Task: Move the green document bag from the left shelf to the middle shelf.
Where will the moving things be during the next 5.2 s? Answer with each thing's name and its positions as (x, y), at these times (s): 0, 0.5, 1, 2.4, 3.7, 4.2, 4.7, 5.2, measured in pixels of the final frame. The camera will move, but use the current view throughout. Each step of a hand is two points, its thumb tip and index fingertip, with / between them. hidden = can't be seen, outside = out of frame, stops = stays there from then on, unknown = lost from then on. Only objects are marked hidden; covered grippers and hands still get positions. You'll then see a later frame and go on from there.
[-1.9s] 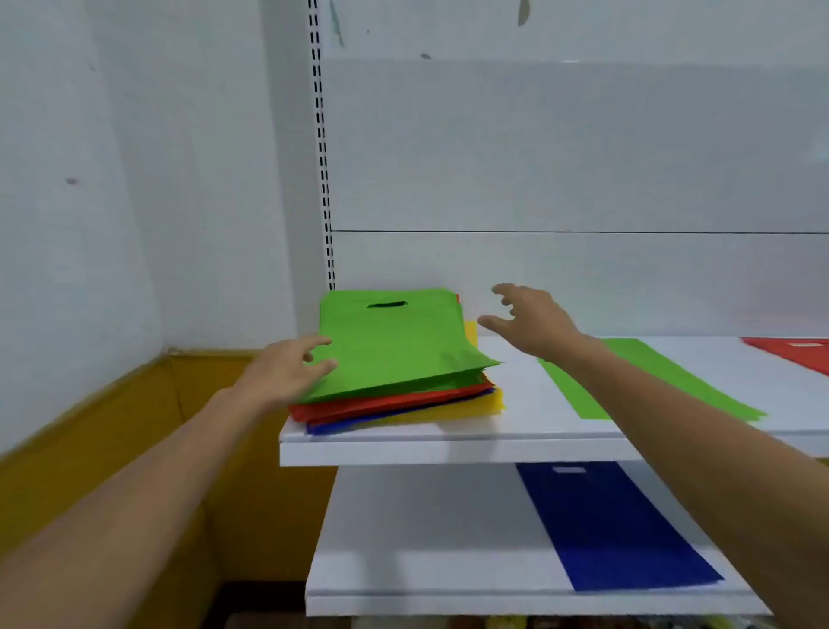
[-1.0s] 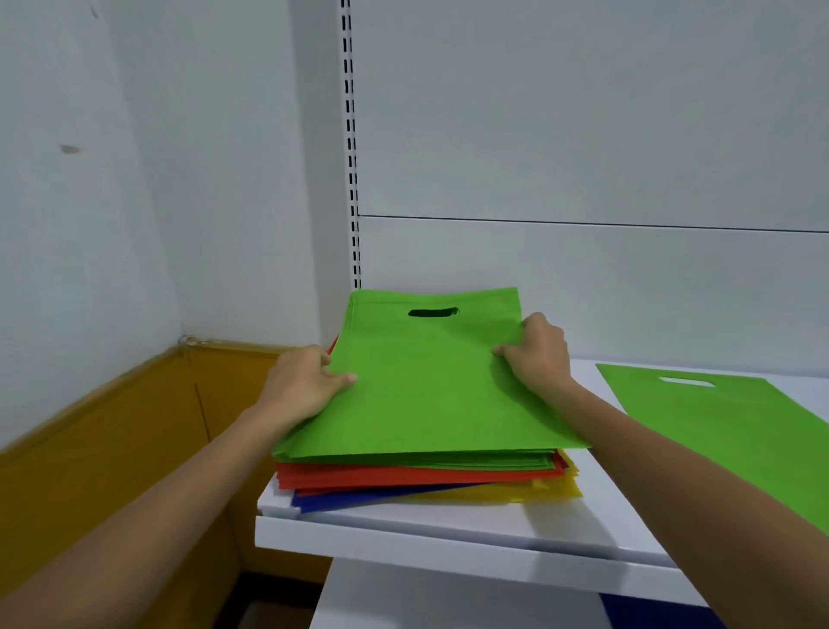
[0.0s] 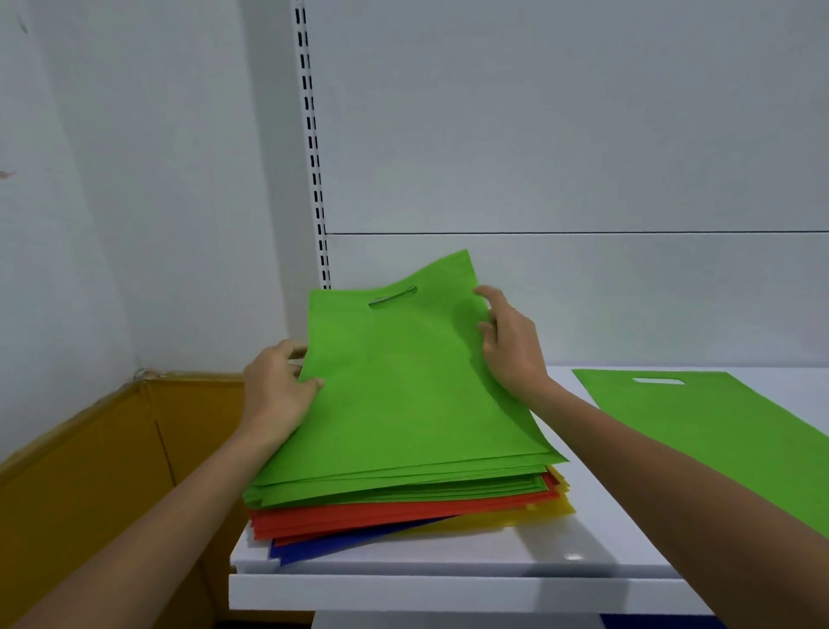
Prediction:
green document bags: (399, 379) (424, 343) (614, 309) (706, 429) stops
green document bags: hidden hidden (334, 386) (334, 386) (411, 390) (411, 400) (409, 402) (405, 385)
left hand: (321, 380)/(312, 345) (331, 346)/(333, 319) (532, 308)/(512, 264) (630, 370)/(612, 333) (329, 400)/(305, 385) (324, 405)/(317, 380) (326, 407)/(324, 386) (325, 406)/(295, 378)
right hand: (488, 324)/(479, 286) (512, 298)/(510, 263) (720, 262)/(705, 219) (762, 374)/(752, 346) (493, 368)/(496, 361) (486, 372)/(505, 369) (489, 379)/(490, 372) (497, 348)/(485, 330)

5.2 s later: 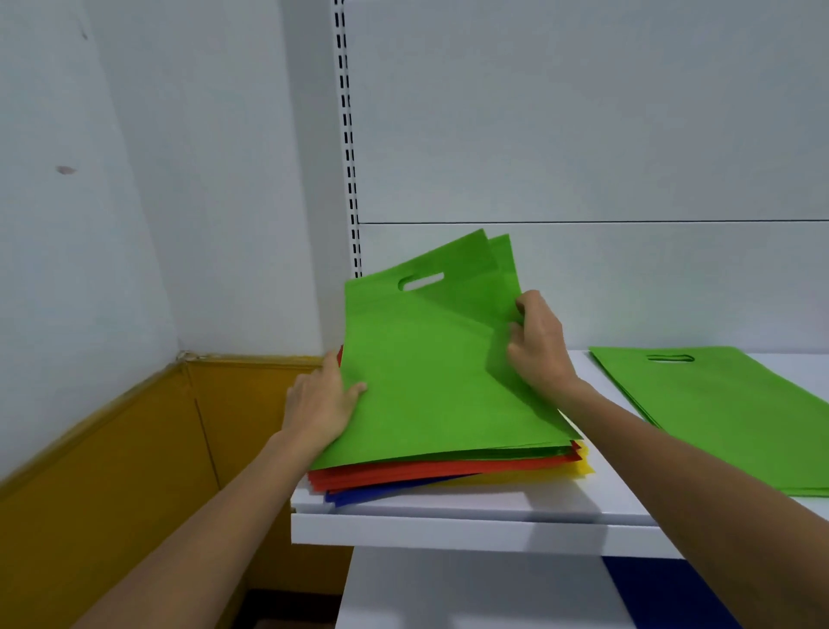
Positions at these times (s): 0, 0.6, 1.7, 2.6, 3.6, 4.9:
green document bags: (434, 363) (463, 351) (772, 359) (746, 409) stops
green document bags: hidden hidden (476, 368) (476, 368) (439, 367) (449, 378)
left hand: (365, 378)/(337, 353) (369, 352)/(356, 331) (662, 377)/(643, 333) (691, 398)/(662, 380) (346, 383)/(333, 377) (365, 349)/(359, 333)
right hand: (522, 327)/(511, 311) (548, 291)/(557, 262) (823, 341)/(820, 288) (827, 383)/(817, 353) (510, 364)/(533, 373) (541, 353)/(533, 338)

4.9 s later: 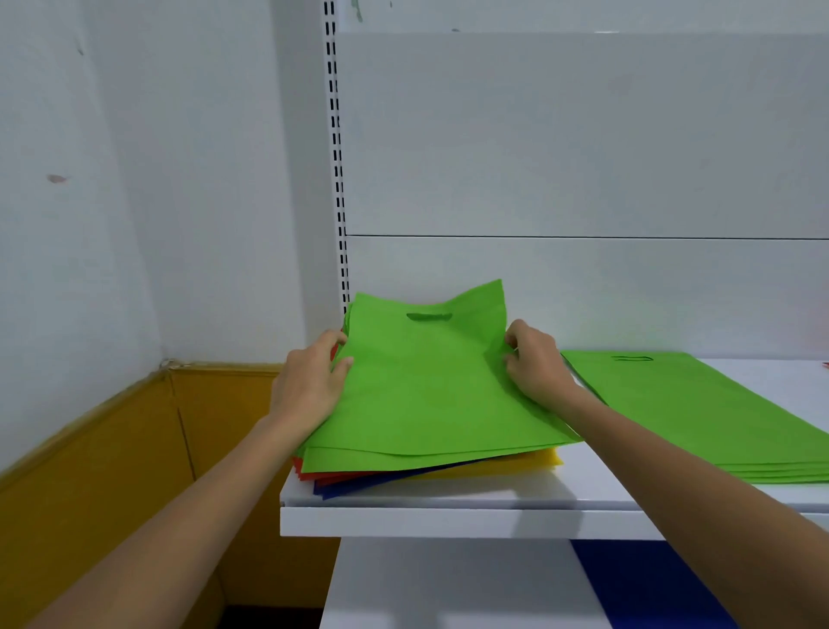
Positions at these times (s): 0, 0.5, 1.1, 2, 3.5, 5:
green document bags: (430, 379) (512, 354) (721, 350) (705, 408) (661, 402) (661, 402)
left hand: (352, 352)/(346, 337) (423, 347)/(420, 325) (643, 368)/(609, 319) (656, 413)/(616, 392) (348, 386)/(325, 403) (360, 385)/(341, 361)
right hand: (516, 356)/(509, 343) (591, 314)/(576, 293) (774, 316)/(773, 295) (757, 396)/(739, 374) (478, 371)/(509, 370) (505, 349)/(510, 331)

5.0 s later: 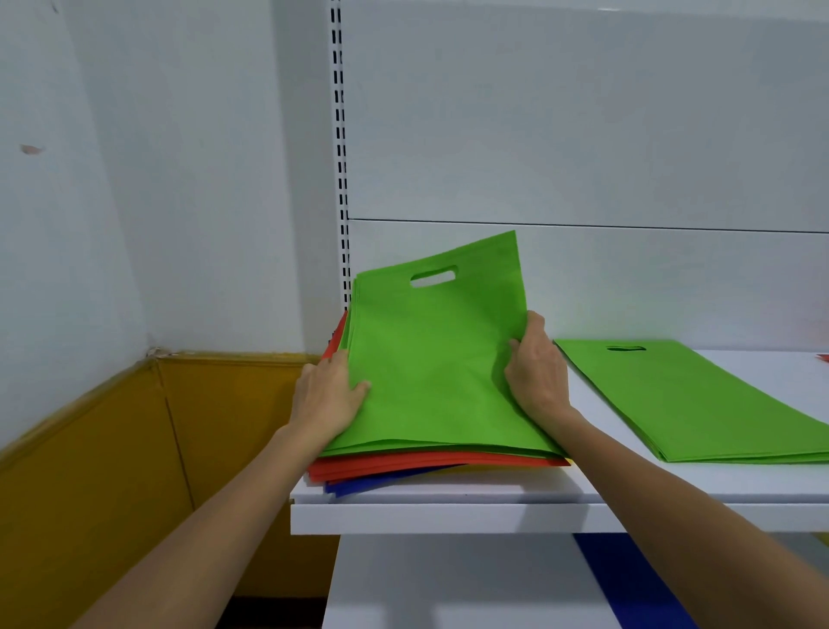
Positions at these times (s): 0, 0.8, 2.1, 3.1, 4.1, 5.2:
green document bags: (437, 357) (438, 361) (711, 336) (692, 397) stops
left hand: (369, 376)/(348, 351) (366, 372)/(361, 349) (642, 339)/(622, 316) (629, 391)/(603, 389) (352, 364)/(346, 365) (366, 382)/(342, 361)
right hand: (519, 339)/(523, 320) (516, 348)/(526, 311) (793, 301)/(769, 274) (758, 388)/(737, 379) (536, 326)/(538, 328) (504, 346)/(513, 345)

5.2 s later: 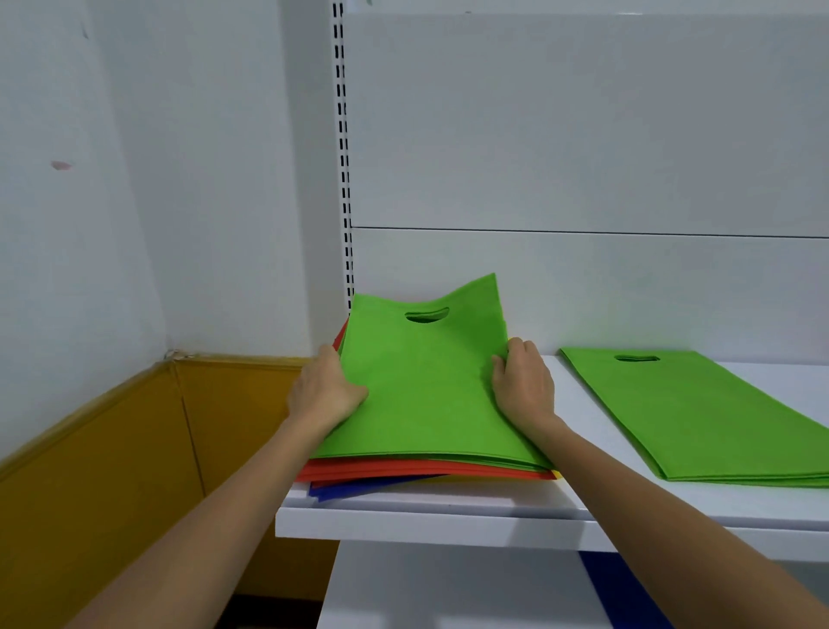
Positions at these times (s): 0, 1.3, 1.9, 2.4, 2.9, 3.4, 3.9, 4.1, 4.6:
green document bags: (426, 379) (687, 310) (695, 406) (698, 412) (694, 421) stops
left hand: (359, 388)/(337, 366) (610, 316)/(585, 288) (658, 417)/(615, 391) (670, 422)/(621, 382) (609, 374)/(585, 352) (417, 363)/(404, 340) (357, 386)/(338, 374) (349, 374)/(329, 381) (356, 376)/(328, 379)
right hand: (500, 354)/(509, 354) (785, 263)/(776, 251) (750, 377)/(748, 376) (758, 392)/(778, 398) (762, 344)/(760, 335) (580, 320)/(580, 308) (493, 368)/(513, 371) (501, 367)/(517, 358) (515, 368)/(508, 353)

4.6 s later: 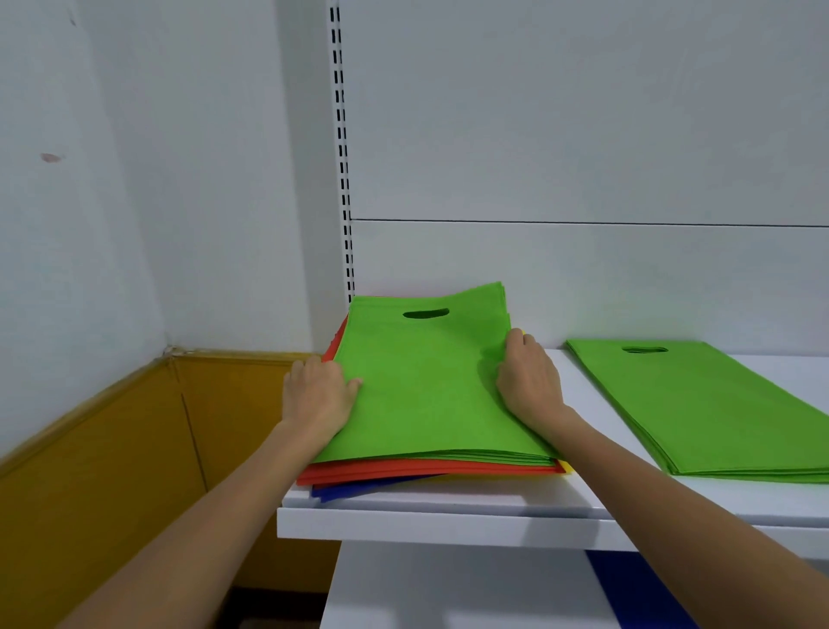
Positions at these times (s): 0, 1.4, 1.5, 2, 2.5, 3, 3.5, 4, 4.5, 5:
green document bag: (427, 376) (556, 327) (587, 320) (727, 334) (713, 397) (696, 404) stops
green document bags: hidden (389, 373) (389, 373) (389, 373) (389, 373) (389, 373) (389, 373) (389, 373) (428, 374) (429, 376)
left hand: (357, 372)/(329, 376) (477, 321)/(471, 294) (509, 313)/(502, 291) (645, 321)/(636, 302) (640, 385)/(629, 371) (644, 396)/(615, 390) (600, 353)/(579, 329) (378, 355)/(369, 332) (349, 373)/(334, 357) (335, 376)/(333, 354)
right hand: (520, 363)/(513, 348) (641, 287)/(639, 254) (677, 281)/(674, 246) outside/(820, 269) (788, 371)/(782, 356) (764, 388)/(769, 394) (753, 340)/(749, 333) (554, 306)/(558, 295) (499, 361)/(509, 357) (511, 349)/(522, 347)

